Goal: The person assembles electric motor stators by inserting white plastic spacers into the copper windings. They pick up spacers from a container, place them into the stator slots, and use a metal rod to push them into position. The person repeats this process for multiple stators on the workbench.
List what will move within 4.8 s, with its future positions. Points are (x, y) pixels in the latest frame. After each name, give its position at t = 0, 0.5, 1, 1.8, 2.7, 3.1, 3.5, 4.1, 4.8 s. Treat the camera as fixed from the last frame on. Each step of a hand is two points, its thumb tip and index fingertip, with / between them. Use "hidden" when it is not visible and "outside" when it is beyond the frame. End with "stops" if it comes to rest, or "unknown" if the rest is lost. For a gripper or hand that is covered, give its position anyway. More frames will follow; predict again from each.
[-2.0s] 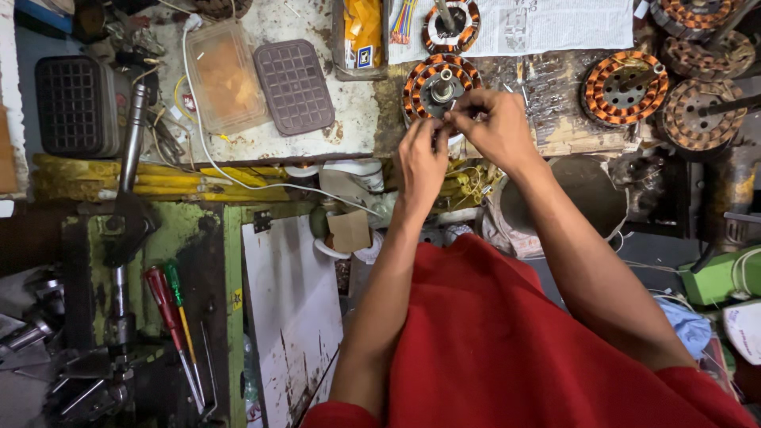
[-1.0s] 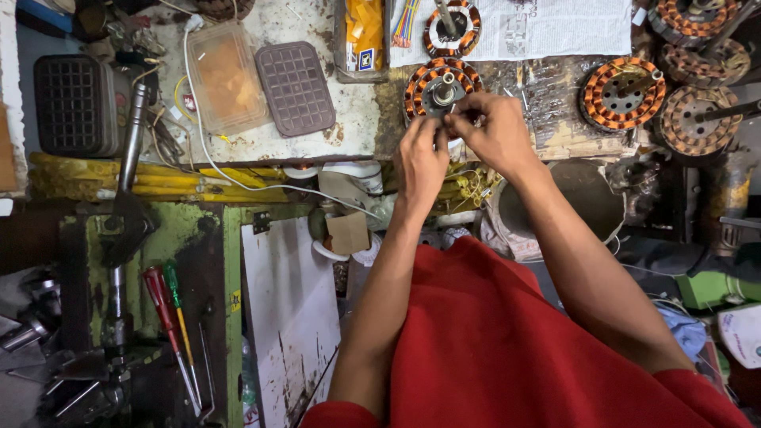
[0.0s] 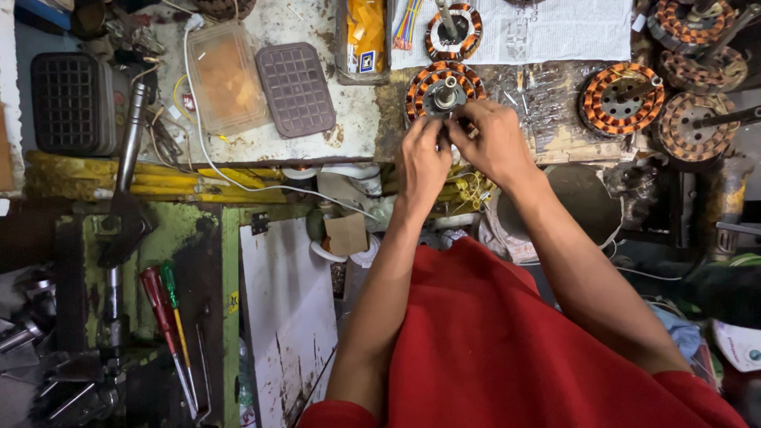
small white plastic sleeve: hidden hidden hidden hidden (435, 108) (439, 113) (441, 112) (454, 109) (451, 113)
right hand: (453, 126)/(458, 118) (457, 119)/(461, 114) (457, 115)/(458, 112) (453, 118)/(455, 113) (470, 118)/(465, 112) (444, 130)/(451, 109) (440, 121)/(447, 112) (449, 117)/(454, 115) (453, 124)/(455, 116)

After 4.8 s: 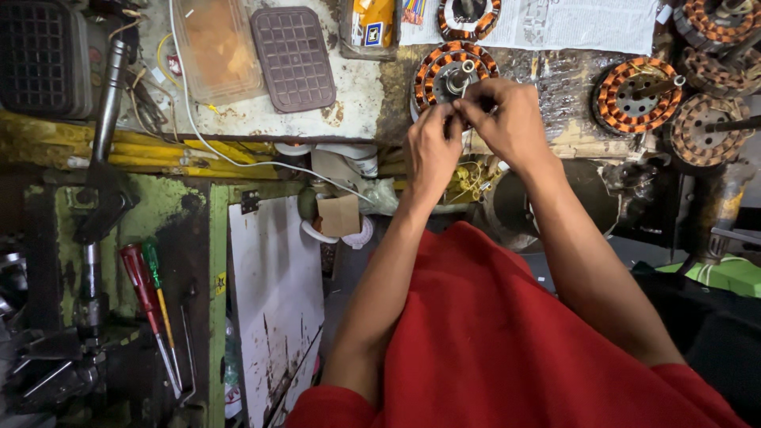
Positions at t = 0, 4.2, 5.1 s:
small white plastic sleeve: (464, 92) hidden (452, 102)
left hand: (454, 118)/(450, 108) (390, 116)/(389, 112) (377, 98)/(370, 103)

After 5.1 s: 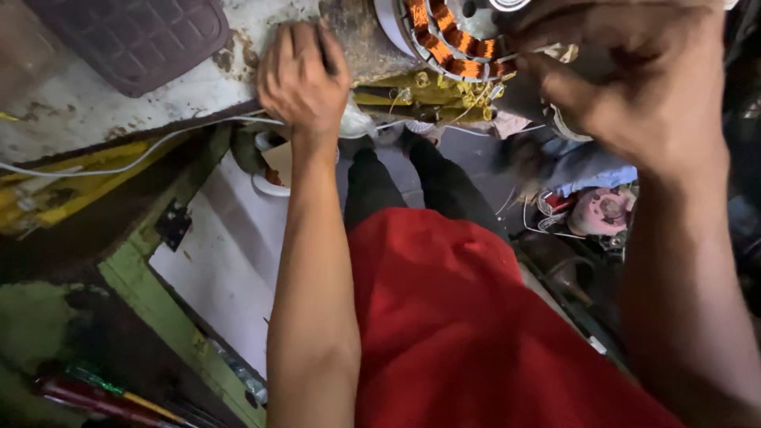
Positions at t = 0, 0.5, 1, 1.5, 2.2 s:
small white plastic sleeve: (509, 57) (528, 70) (528, 69) (523, 53) hidden
left hand: (316, 20)/(305, 29) (324, 25)/(307, 27) (324, 27)/(302, 15) (312, 30)/(304, 41) (567, 40)/(571, 20)
right hand: (548, 62)/(534, 46) (536, 71)/(536, 54) (526, 80)/(532, 63) (527, 79)/(514, 55) (539, 75)/(547, 36)

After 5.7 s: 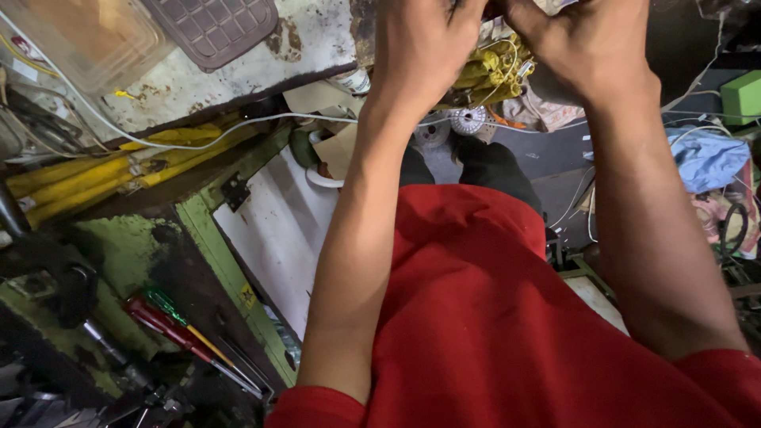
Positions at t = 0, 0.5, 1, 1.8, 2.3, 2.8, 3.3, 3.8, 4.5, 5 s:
left hand: outside outside (358, 70)/(356, 65) (418, 210)/(413, 204) (418, 254)/(415, 247) (370, 199)/(366, 192) (361, 160)/(359, 153) (465, 51)/(443, 12) (441, 123)/(426, 115) (408, 214)/(403, 208)

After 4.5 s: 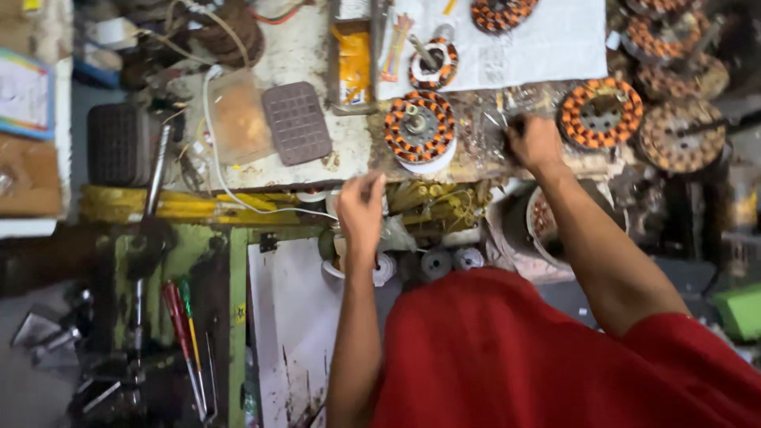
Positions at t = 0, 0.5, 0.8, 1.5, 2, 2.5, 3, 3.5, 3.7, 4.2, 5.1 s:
small white plastic sleeve: hidden hidden hidden hidden (533, 253) (483, 205) (439, 141) (453, 133) (455, 134) (430, 131) (432, 131)
left hand: (381, 182)/(376, 180) (375, 278)/(374, 276) (394, 224)/(393, 220) (424, 154)/(425, 151) (424, 145)/(423, 143) (412, 133)/(415, 133) (418, 138)/(420, 131) (413, 147)/(409, 132) (404, 142)/(404, 132) stops
right hand: (506, 131)/(514, 126) (498, 125)/(518, 118) (515, 163)/(521, 150) (536, 250)/(533, 247) (532, 258)/(529, 256) (478, 212)/(478, 206) (433, 144)/(438, 142) (446, 136)/(450, 133) (448, 135)/(451, 132) (424, 134)/(428, 133) (425, 134)/(428, 133)

